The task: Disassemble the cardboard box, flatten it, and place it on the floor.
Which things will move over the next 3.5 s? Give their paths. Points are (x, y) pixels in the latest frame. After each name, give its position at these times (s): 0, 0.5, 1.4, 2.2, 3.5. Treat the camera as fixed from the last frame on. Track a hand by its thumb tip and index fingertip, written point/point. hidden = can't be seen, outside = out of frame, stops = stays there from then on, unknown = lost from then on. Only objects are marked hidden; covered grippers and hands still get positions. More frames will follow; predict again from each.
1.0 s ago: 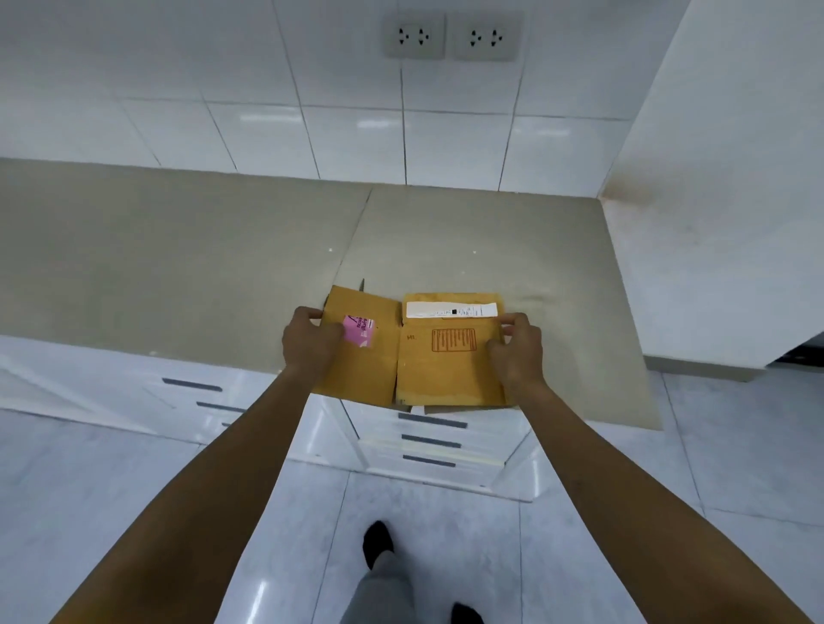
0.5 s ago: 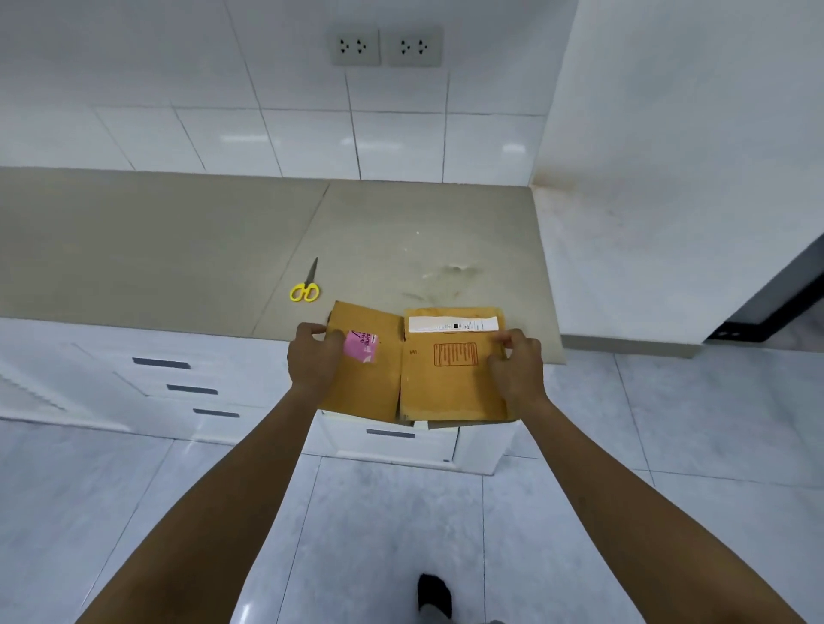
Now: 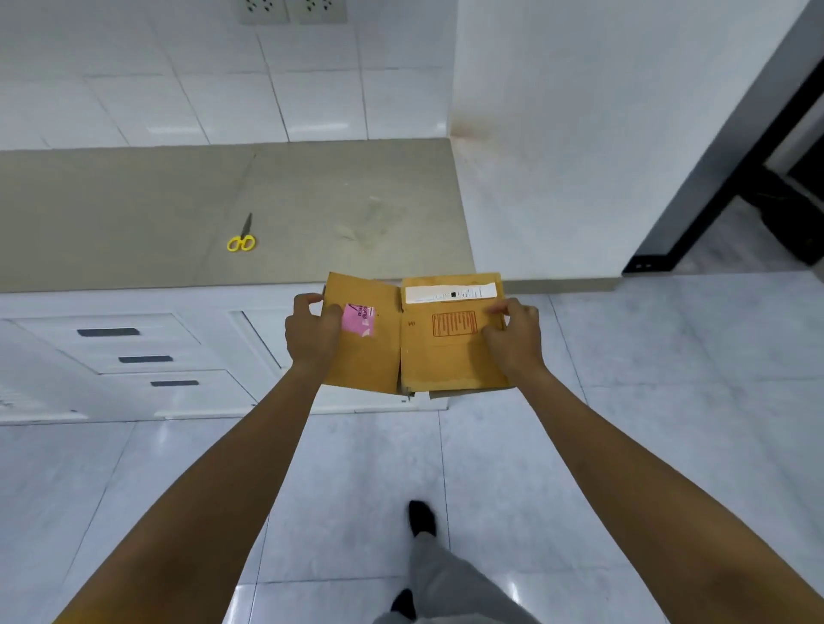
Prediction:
flattened brown cardboard box: (413, 333) (568, 351) (626, 273) (577, 236) (522, 308)
left hand: (333, 304)/(322, 297) (498, 324)/(478, 306) (567, 283)/(558, 256) (535, 249)/(532, 236) (499, 317)/(496, 308)
right hand: (491, 324)/(491, 308) (650, 345)/(650, 332) (687, 257)/(682, 254) (616, 223)/(611, 222) (537, 303)/(540, 303)

